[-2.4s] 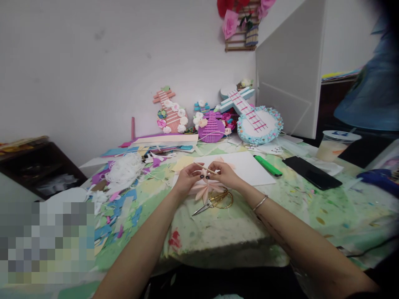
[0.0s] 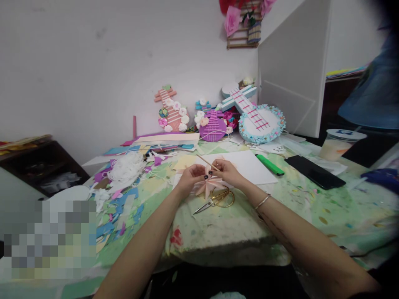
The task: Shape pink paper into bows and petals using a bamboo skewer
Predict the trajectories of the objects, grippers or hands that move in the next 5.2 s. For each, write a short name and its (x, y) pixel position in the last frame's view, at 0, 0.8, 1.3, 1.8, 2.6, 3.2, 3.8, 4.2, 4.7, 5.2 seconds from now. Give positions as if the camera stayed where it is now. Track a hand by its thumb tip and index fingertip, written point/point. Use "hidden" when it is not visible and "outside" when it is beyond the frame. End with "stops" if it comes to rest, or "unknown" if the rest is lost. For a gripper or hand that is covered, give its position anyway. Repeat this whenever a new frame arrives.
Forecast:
left hand: (209, 177)/(206, 171) (207, 176)/(203, 171) (207, 176)/(202, 169) (205, 175)/(203, 166) (206, 174)/(203, 166) (205, 174)/(202, 164) (206, 174)/(204, 164) (205, 174)/(202, 164) (206, 174)/(201, 165) (203, 170)/(203, 168)

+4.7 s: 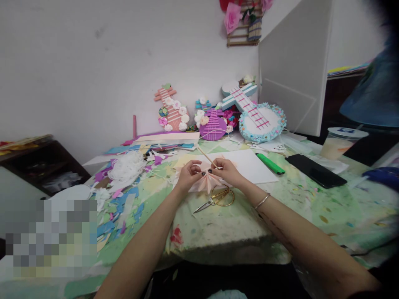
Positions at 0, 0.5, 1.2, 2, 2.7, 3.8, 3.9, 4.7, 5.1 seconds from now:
bamboo skewer: (212, 162) (215, 165) (218, 165) (222, 164) (223, 164) (223, 165) (223, 165) (219, 166) (219, 166)
left hand: (206, 173)/(201, 164) (203, 169)/(203, 167) (203, 169)/(203, 165) (201, 167)/(201, 168) (201, 168)/(201, 169) (205, 172)/(203, 170) (206, 172)/(204, 171) (209, 176)/(206, 169) (210, 176)/(204, 172)
right hand: (209, 171)/(214, 171) (213, 167)/(209, 170) (217, 164)/(211, 166) (215, 164)/(212, 166) (216, 164)/(213, 166) (212, 167)/(213, 170) stops

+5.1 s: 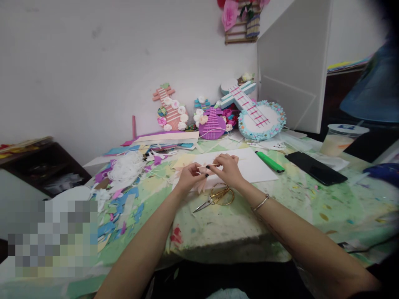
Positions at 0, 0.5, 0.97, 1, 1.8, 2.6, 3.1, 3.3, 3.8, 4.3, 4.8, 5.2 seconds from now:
pink paper flower: (203, 179) (202, 180) (202, 177) (202, 177) (203, 172) (203, 170) (203, 171) (204, 171) (203, 171) (204, 171) stops
left hand: (209, 175)/(203, 171) (209, 175)/(206, 169) (208, 174)/(207, 167) stops

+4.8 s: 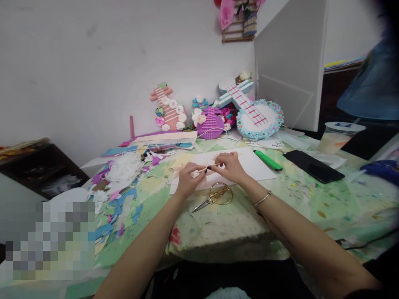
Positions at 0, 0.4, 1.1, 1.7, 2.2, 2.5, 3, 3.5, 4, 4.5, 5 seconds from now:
left hand: (206, 171)/(207, 169) (207, 172)/(207, 168) (206, 172)/(209, 168) (208, 172)/(209, 167) (208, 173)/(209, 167) (199, 165)/(199, 160) (202, 167)/(199, 169) (201, 168)/(197, 167) (203, 173)/(201, 165) (205, 172)/(202, 165) (202, 167)/(199, 161)
right hand: (209, 165)/(218, 168) (208, 166)/(217, 166) (208, 167)/(217, 167) (208, 167)/(220, 169) (208, 166)/(219, 167) (207, 168)/(218, 168) (206, 170)/(217, 169) (206, 169)/(218, 168) (207, 174)/(218, 171) (209, 175)/(221, 174) (218, 157)/(225, 166)

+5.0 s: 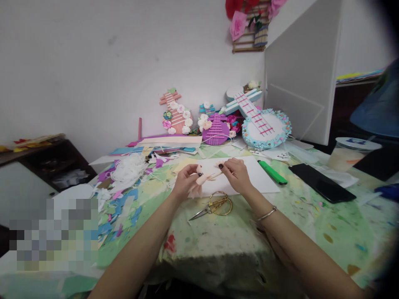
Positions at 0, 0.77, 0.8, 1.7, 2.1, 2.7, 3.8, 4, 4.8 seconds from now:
pink paper flower: (199, 183) (203, 187) (202, 187) (204, 181) (204, 185) (204, 191) stops
bamboo skewer: (220, 174) (221, 175) (220, 175) (217, 174) (216, 176) (216, 176) (211, 176) stops
left hand: (203, 175)/(201, 168) (207, 179)/(205, 171) (208, 179)/(205, 171) (192, 165)/(201, 171) (202, 174)/(205, 176) (205, 179)/(205, 181) (202, 182)/(204, 179) (203, 184)/(204, 179) (204, 180)/(199, 187)
right hand: (220, 166)/(227, 176) (213, 175)/(218, 175) (213, 175)/(217, 174) (212, 173)/(207, 171) (210, 176)/(205, 172) (211, 177)/(207, 175) (212, 177)/(203, 174) (212, 177)/(203, 173) (210, 180)/(211, 183)

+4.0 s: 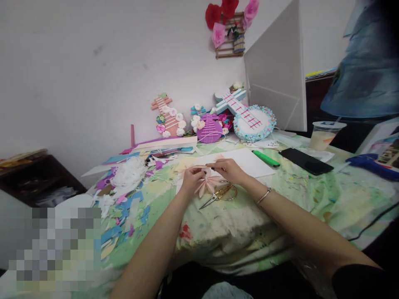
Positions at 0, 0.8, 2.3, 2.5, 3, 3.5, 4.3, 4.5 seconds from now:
left hand: (207, 174)/(207, 170) (208, 170)/(204, 177) (210, 173)/(210, 171) stops
right hand: (214, 167)/(206, 165) (213, 171)/(214, 173) (212, 169)/(218, 173) stops

